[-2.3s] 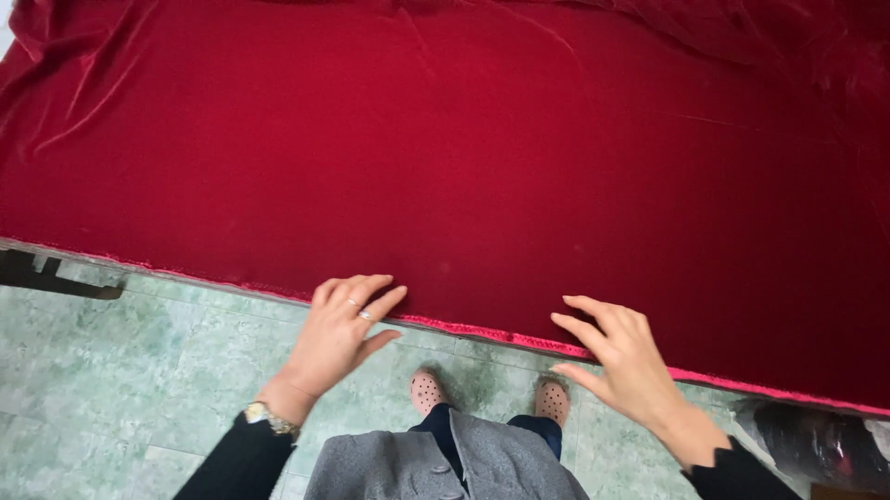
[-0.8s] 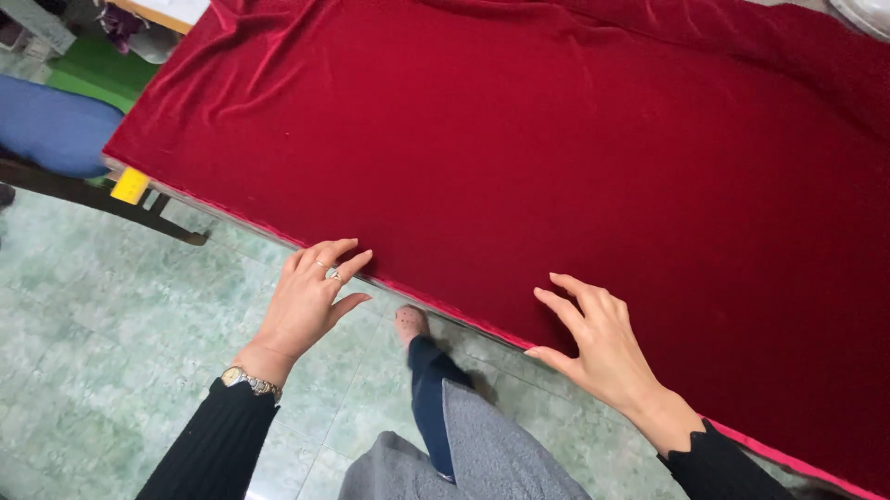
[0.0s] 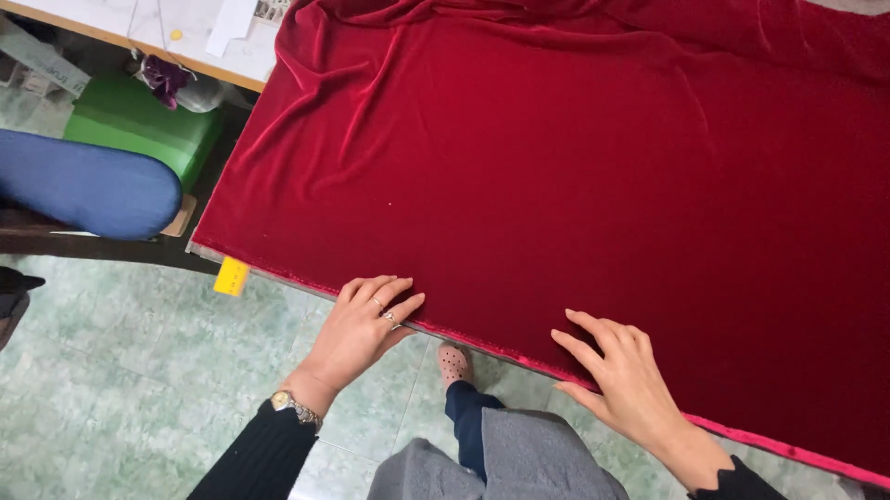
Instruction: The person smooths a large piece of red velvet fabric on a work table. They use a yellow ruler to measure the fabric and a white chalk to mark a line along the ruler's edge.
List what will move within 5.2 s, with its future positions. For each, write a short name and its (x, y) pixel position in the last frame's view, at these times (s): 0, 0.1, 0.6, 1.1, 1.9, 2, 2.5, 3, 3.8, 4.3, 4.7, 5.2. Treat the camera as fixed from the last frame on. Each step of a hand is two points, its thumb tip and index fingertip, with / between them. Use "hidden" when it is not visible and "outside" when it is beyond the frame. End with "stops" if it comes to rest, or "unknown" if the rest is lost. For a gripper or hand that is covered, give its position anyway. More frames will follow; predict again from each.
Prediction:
red velvet fabric: (556, 194) (551, 193) (554, 192) (526, 181) (524, 185) (521, 183) (521, 180) (523, 169) (523, 169) (539, 154) (575, 151) (540, 104)
left hand: (413, 327)/(422, 298) (415, 327)/(422, 298) (392, 330)/(397, 284) (231, 197)/(220, 190) (213, 213)/(210, 215) (224, 213)/(218, 204) (284, 292)/(305, 282) (330, 311)/(348, 297) (247, 165)/(242, 153) (254, 184)/(256, 199) (308, 199)/(315, 196) (297, 180)/(292, 182)
right hand: (557, 387)/(555, 335) (558, 385)/(554, 336) (544, 391)/(552, 326) (473, 367)/(484, 309) (472, 365)/(483, 309) (471, 366)/(481, 309) (477, 366)/(475, 332) (463, 361)/(460, 328) (490, 311)/(490, 284) (487, 272)/(485, 251) (426, 76)/(424, 64) outside

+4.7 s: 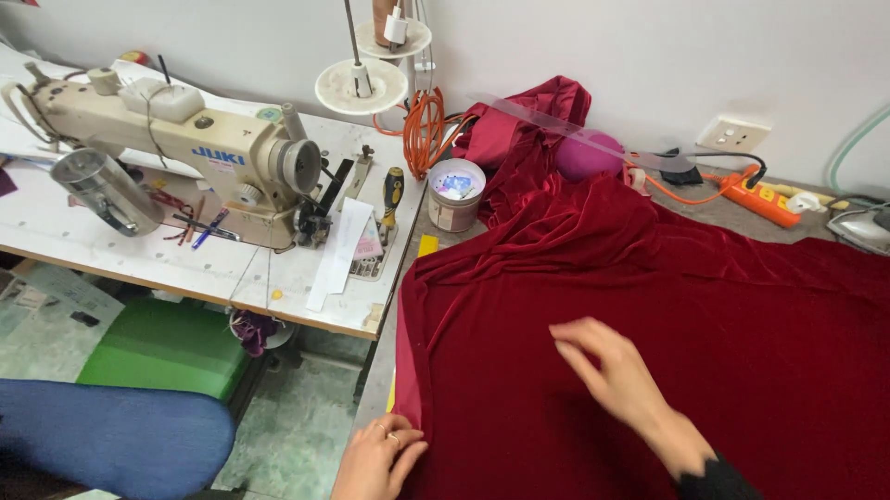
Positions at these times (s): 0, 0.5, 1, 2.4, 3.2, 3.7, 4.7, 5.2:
red velvet fabric: (647, 368) (587, 315) (558, 314) (537, 316) (637, 378) stops
white tailor's chalk: hidden hidden hidden hidden (457, 184) (457, 200) (524, 391) (689, 413)
left hand: (420, 443)/(420, 435) (382, 411)/(373, 411) (403, 399)/(375, 390) (395, 400)/(382, 397) outside outside unknown
right hand: (560, 349)/(551, 336) (471, 193)/(469, 195) (453, 205)/(459, 201) (456, 191)/(448, 192) (465, 193)/(463, 191) (454, 201)/(457, 196) (529, 389)/(520, 383) (696, 413)/(686, 406)

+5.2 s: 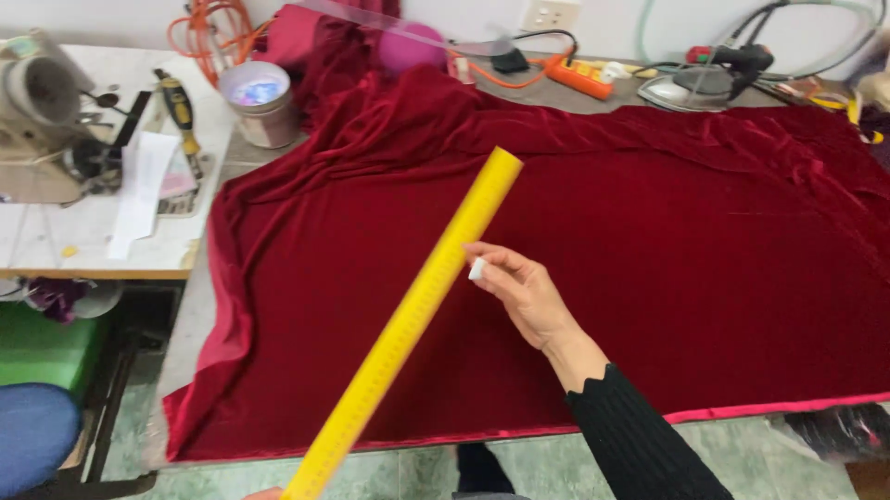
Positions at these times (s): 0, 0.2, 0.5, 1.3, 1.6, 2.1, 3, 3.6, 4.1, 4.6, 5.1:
yellow ruler: hidden (480, 335) (541, 314) (540, 277) (590, 250) (580, 237) (556, 257) (522, 330) (469, 346) (481, 362) (486, 352)
white tailor's chalk: (477, 269) (549, 244) (596, 234) (707, 326) (730, 266) (779, 207) (714, 196) (566, 225) (543, 217) (545, 215) (542, 222)
right hand: (481, 267)/(476, 264) (553, 242)/(543, 241) (599, 233)/(587, 232) (707, 320)/(708, 328) (730, 265)/(729, 264) (785, 206)/(778, 203) (718, 196)/(710, 191) (569, 223)/(565, 225) (547, 213)/(539, 212) (549, 214)/(540, 209) (545, 222)/(539, 216)

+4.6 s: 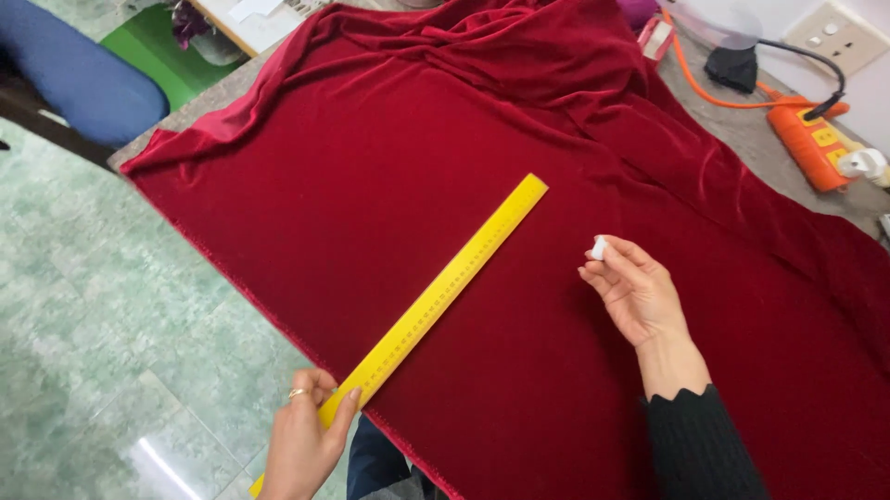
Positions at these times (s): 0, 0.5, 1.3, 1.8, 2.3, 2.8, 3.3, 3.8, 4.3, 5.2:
white tailor's chalk: (599, 249) (588, 252) hidden hidden (413, 407) (447, 355) (470, 335) (478, 330) (484, 328) (485, 329)
left hand: (354, 393)/(330, 392) (326, 399)/(327, 415) (335, 405)/(344, 411) (338, 405)/(346, 406) (348, 405)/(349, 403) (347, 407)/(350, 406) stops
right hand: (604, 250)/(601, 238) (590, 254)/(590, 243) (440, 439)/(387, 433) (425, 439)/(376, 423) (417, 409)/(390, 388) (451, 354)/(437, 341) (471, 335)/(463, 322) (479, 330)/(470, 317) (485, 327)/(477, 315) (486, 328)/(477, 315)

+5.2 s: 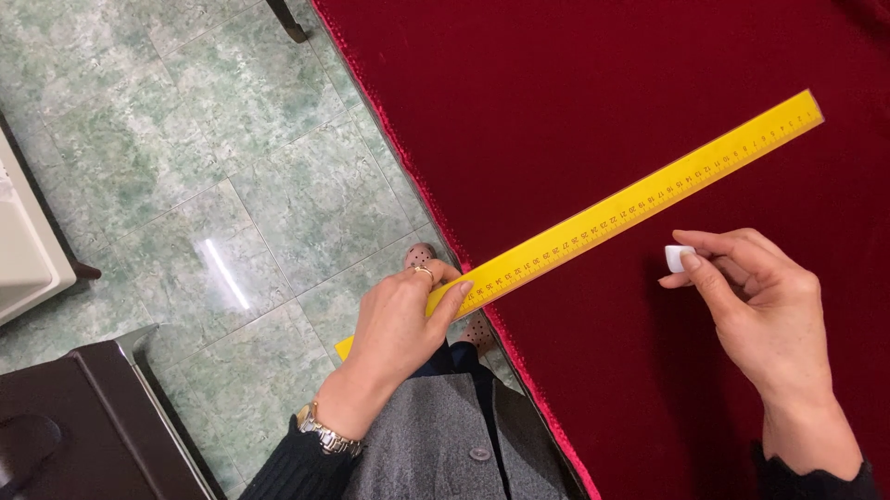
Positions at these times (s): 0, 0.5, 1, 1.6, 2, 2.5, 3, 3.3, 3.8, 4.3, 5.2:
yellow ruler: (585, 229) (585, 228) (588, 227) (589, 228) (598, 223) (597, 221) (598, 220) (598, 219) (600, 218) (599, 218) (656, 184)
white tailor's chalk: (680, 258) (682, 258) (692, 254) (760, 244) (738, 238) (729, 242) (728, 244) (730, 244) (732, 244) (736, 245) outside
left hand: (463, 285)/(455, 288) (463, 287)/(456, 289) (460, 286)/(454, 289) (456, 289)/(444, 304) (469, 286)/(456, 298) (466, 285)/(458, 299) (466, 286)/(454, 301) (467, 285)/(451, 301) (465, 284)/(453, 302) (467, 284)/(455, 304) (683, 159)/(690, 157)
right hand: (682, 257)/(674, 238) (686, 256)/(678, 236) (694, 253)/(689, 234) (759, 246)/(766, 221) (742, 237)/(741, 221) (733, 240)/(734, 225) (731, 242)/(734, 228) (734, 243)/(734, 229) (736, 242)/(737, 229) (740, 244)/(741, 230) outside

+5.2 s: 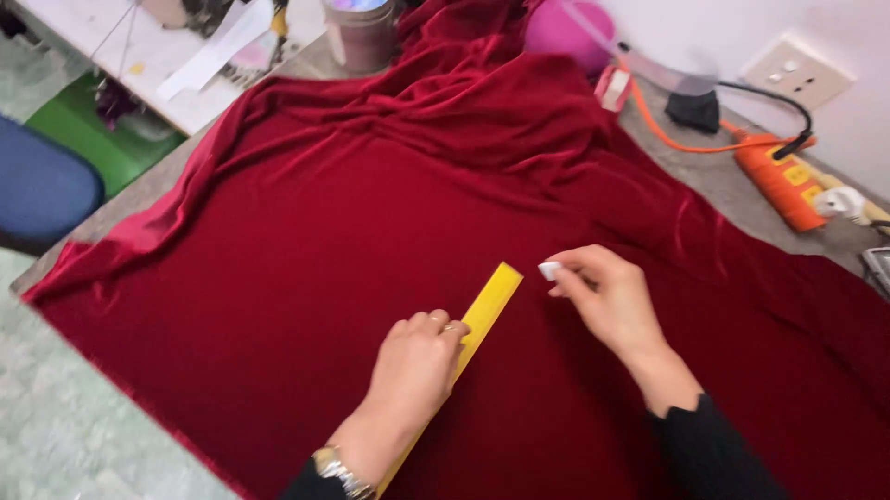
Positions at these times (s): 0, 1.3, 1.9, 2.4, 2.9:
yellow ruler: (448, 368) (481, 318) (415, 373) (407, 367) (322, 306)
white tailor's chalk: (549, 271) (538, 284) (605, 444) (596, 487) outside
left hand: (456, 343)/(463, 335) (488, 308)/(500, 287) (393, 422)/(376, 381) (387, 420)/(374, 381) (300, 243)/(285, 241)
right hand: (549, 271)/(548, 266) (543, 286)/(538, 287) (609, 445)/(595, 436) (598, 487)/(592, 494) outside/(645, 497)

